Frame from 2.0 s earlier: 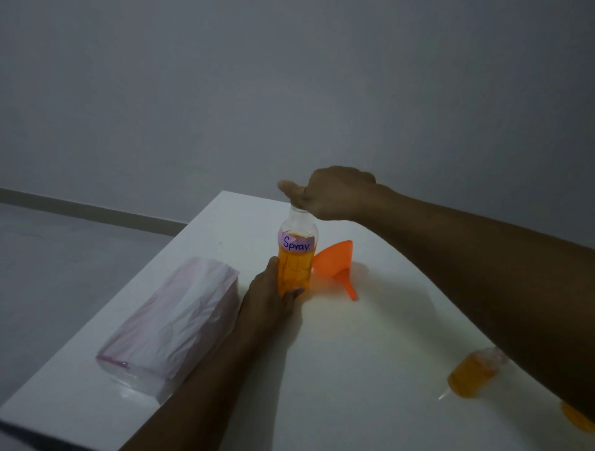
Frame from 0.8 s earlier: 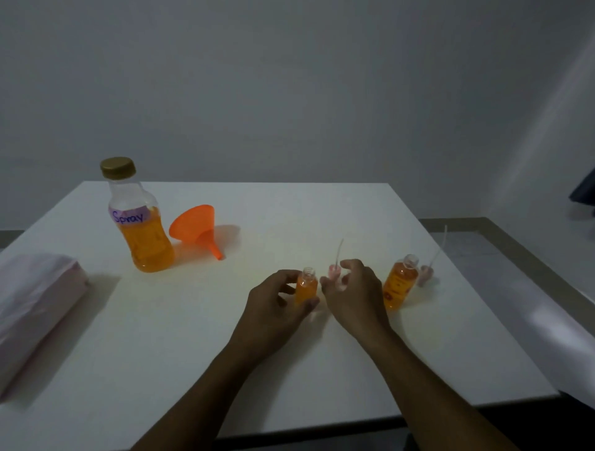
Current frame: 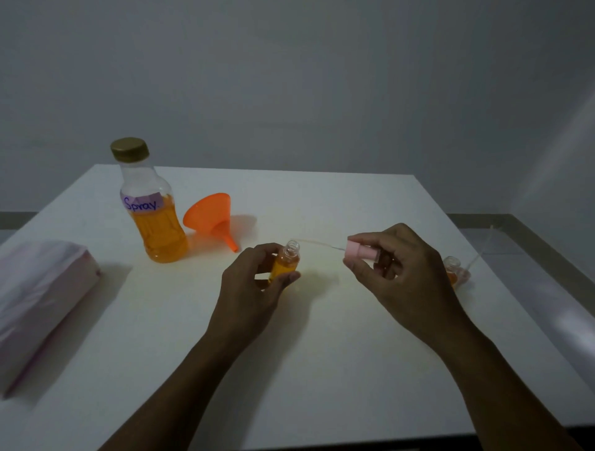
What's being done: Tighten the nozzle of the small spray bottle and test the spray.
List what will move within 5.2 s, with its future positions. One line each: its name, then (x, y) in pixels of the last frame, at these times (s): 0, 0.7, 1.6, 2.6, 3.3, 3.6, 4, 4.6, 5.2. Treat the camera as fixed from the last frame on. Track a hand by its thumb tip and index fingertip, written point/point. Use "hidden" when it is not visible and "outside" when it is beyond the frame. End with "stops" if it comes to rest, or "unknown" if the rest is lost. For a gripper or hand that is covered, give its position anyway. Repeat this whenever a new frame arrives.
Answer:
small spray bottle of orange liquid: (284, 265) (300, 271) (316, 283) (312, 285) (315, 297) (312, 287) (308, 289) stops
pink spray nozzle with tube: (361, 251) (342, 257) (341, 269) (339, 274) (344, 287) (341, 270) (312, 264) stops
taller printed spray bottle: (451, 272) (451, 272) (451, 272) (451, 272) (451, 272) (451, 272) (451, 272) (451, 272) (435, 287)
left hand: (296, 272)/(283, 247) (312, 283)/(303, 256) (319, 290)/(326, 273) (314, 295)/(324, 278) (321, 305)/(329, 290) (329, 298)/(324, 273) (319, 302)/(301, 270) (373, 361)/(358, 341) (460, 303)/(433, 268)
right hand: (349, 261)/(353, 239) (331, 267)/(330, 245) (334, 275)/(330, 269) (331, 282)/(342, 268) (330, 283)/(335, 289) (330, 272)/(336, 264) (383, 298)/(372, 305) (487, 345)/(472, 328) (464, 266)/(472, 267)

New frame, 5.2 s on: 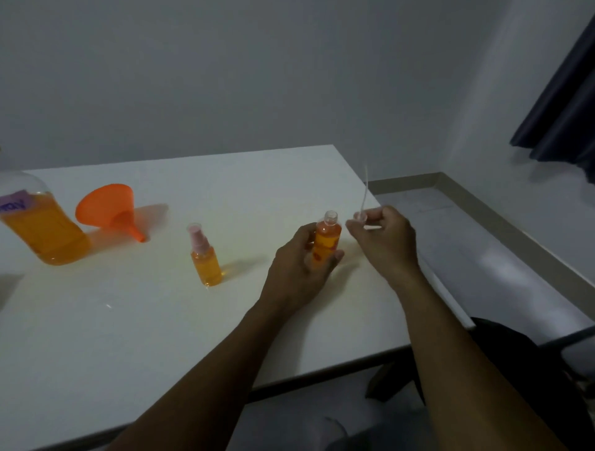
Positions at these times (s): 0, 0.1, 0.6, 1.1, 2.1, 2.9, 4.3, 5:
taller printed spray bottle: (324, 241) (326, 240) (304, 237) (303, 236) (301, 249) (289, 257) (284, 264) (272, 264)
pale pink spray nozzle with long tube: (360, 219) (363, 210) (400, 213) (403, 217) (326, 231) (320, 237) (311, 247) (293, 229)
left hand: (343, 251)/(324, 224) (339, 251)/(324, 226) (316, 244)/(301, 219) (313, 245)/(303, 219) (302, 261)/(300, 227) (295, 272)/(296, 238) (298, 282)/(282, 247) (299, 274)/(278, 244)
right hand: (352, 218)/(362, 218) (357, 209)/(367, 208) (385, 217)/(388, 205) (385, 222)/(389, 209) (327, 233)/(319, 228) (309, 247)/(316, 230) (300, 232)/(309, 239) (334, 232)/(328, 215)

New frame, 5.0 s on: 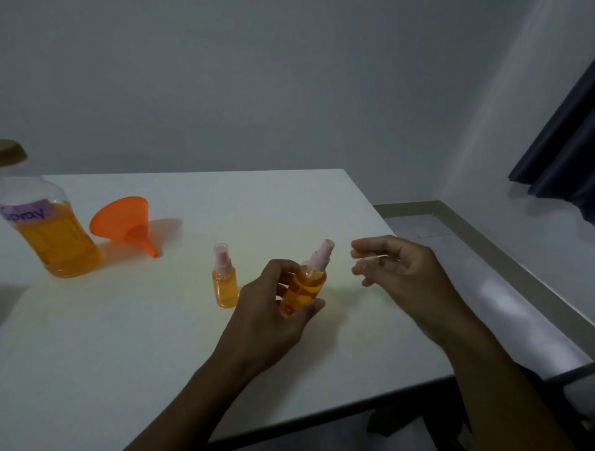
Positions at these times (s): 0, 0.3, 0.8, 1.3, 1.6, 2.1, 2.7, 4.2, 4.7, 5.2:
small spray bottle of orange liquid: (225, 287) (225, 287) (225, 287) (225, 287) (225, 287) (225, 287) (225, 287) (225, 287) (225, 287) (237, 283)
pink spray nozzle with tube: (222, 259) (222, 259) (222, 259) (222, 259) (222, 259) (222, 259) (222, 259) (222, 259) (222, 259) (239, 260)
taller printed spray bottle: (301, 290) (314, 296) (295, 288) (285, 287) (281, 281) (285, 294) (266, 292) outside (5, 295) (5, 295)
pale pink spray nozzle with long tube: (322, 255) (314, 245) (306, 254) (288, 263) (283, 259) (299, 267) (283, 274) outside outside outside
clear cap of taller spray bottle: (361, 265) (367, 271) (371, 273) (372, 275) (370, 276) (339, 260) (295, 265) outside outside outside
clear cap of small spray bottle: (221, 249) (221, 249) (221, 249) (221, 249) (221, 249) (221, 249) (221, 249) (221, 249) (221, 249) (241, 253)
left hand: (327, 302)/(305, 269) (327, 293)/(316, 254) (323, 282)/(296, 235) (300, 273)/(290, 228) (294, 270)/(287, 240) (311, 302)/(294, 274) (280, 312)/(279, 280) (18, 275)/outside (171, 291)/(161, 244) (246, 284)/(247, 263)
right hand: (361, 260)/(355, 242) (357, 269)/(342, 259) (360, 272)/(347, 266) (361, 278)/(349, 273) (357, 279)/(347, 274) (334, 258)/(319, 247) (293, 269)/(286, 255) (212, 322)/(210, 323) (242, 272)/(248, 264) (235, 250)/(233, 251)

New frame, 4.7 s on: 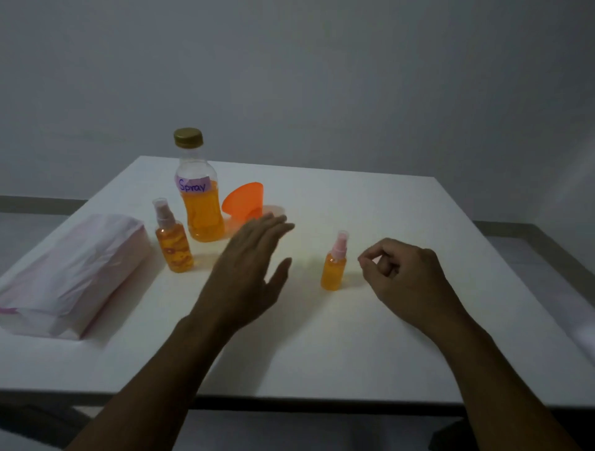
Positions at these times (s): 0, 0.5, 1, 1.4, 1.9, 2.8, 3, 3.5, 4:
small spray bottle of orange liquid: (333, 272) (343, 269) (350, 275) (361, 283) (361, 290) (360, 290) (348, 267) (354, 265) (348, 268)
pink spray nozzle with tube: (339, 245) (352, 248) (360, 245) (363, 243) (371, 242) (374, 245) (370, 244) (379, 247) (365, 245)
clear cap of small spray bottle: (342, 237) (357, 242) (411, 214) (425, 239) (426, 241) (430, 241) stops
left hand: (299, 265)/(295, 224) (357, 270)/(359, 252) (366, 270)/(364, 236) (369, 264)/(363, 223) (380, 253)/(373, 229) (380, 247)/(385, 227) (382, 254)/(376, 227) (385, 261)/(375, 235) (370, 251)/(372, 234)
right hand: (359, 259)/(365, 253) (353, 239)/(350, 239) (414, 218)/(409, 211) (424, 239)/(423, 232) (426, 242)/(424, 235) stops

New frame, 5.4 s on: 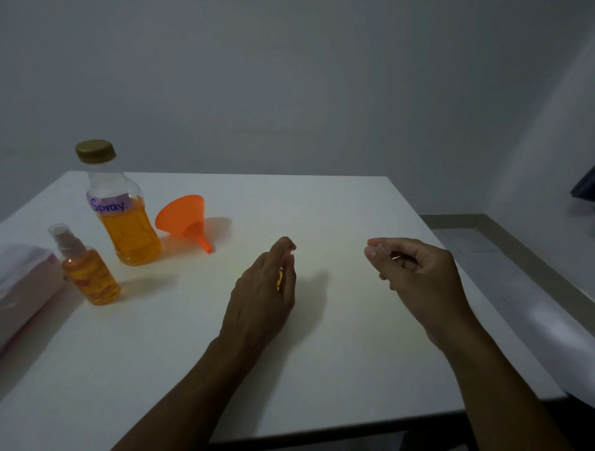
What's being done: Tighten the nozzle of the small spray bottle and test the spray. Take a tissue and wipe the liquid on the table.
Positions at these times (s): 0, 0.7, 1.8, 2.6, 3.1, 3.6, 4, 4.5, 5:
small spray bottle of orange liquid: (280, 278) (287, 284) (79, 315) (85, 317) stops
pink spray nozzle with tube: (288, 254) (312, 268) (56, 281) (61, 288) stops
clear cap of small spray bottle: (380, 248) (324, 259) (51, 270) (52, 278) stops
white tissue sheet: (23, 276) (23, 276) (23, 276) (23, 285) (29, 292) (98, 292) (258, 329) (314, 291) (322, 300)
left hand: (292, 260)/(295, 248) (314, 279)/(310, 272) (84, 299)/(69, 281) outside outside outside/(7, 348) (183, 329)/(206, 318) (256, 267)/(253, 249) (208, 288)/(209, 268)
right hand: (373, 249)/(373, 242) (326, 265)/(318, 245) (245, 310)/(233, 300) (215, 357)/(203, 340) (214, 356)/(201, 341) (173, 361)/(169, 301) (235, 357)/(230, 333) (314, 295)/(321, 287) (279, 311)/(255, 286)

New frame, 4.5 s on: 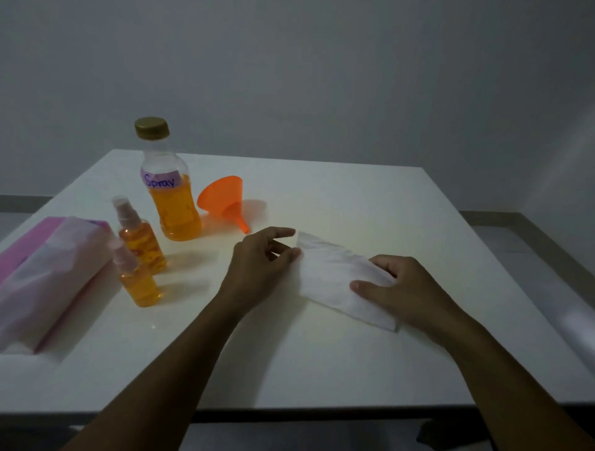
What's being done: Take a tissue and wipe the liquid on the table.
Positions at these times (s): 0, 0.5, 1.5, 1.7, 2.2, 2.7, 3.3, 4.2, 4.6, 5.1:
white tissue sheet: (341, 279) (349, 288) (392, 242) (323, 240) (431, 245) (348, 249) (317, 225) (325, 270) (422, 234) (309, 253)
left hand: (296, 249)/(293, 231) (250, 266)/(248, 248) (258, 273)/(251, 259) (257, 273)/(252, 253) (258, 276)/(252, 255) (259, 275)/(252, 249) (258, 274)/(253, 247) (258, 276)/(253, 248) (258, 275)/(254, 249) (256, 272)/(255, 247)
right hand: (353, 281)/(359, 273) (317, 293)/(293, 268) (386, 254)/(380, 234) (317, 261)/(308, 235) (446, 265)/(441, 238) (370, 279)/(350, 241) (321, 259)/(306, 225) (352, 315)/(316, 275) (407, 251)/(412, 222) (331, 287)/(296, 250)

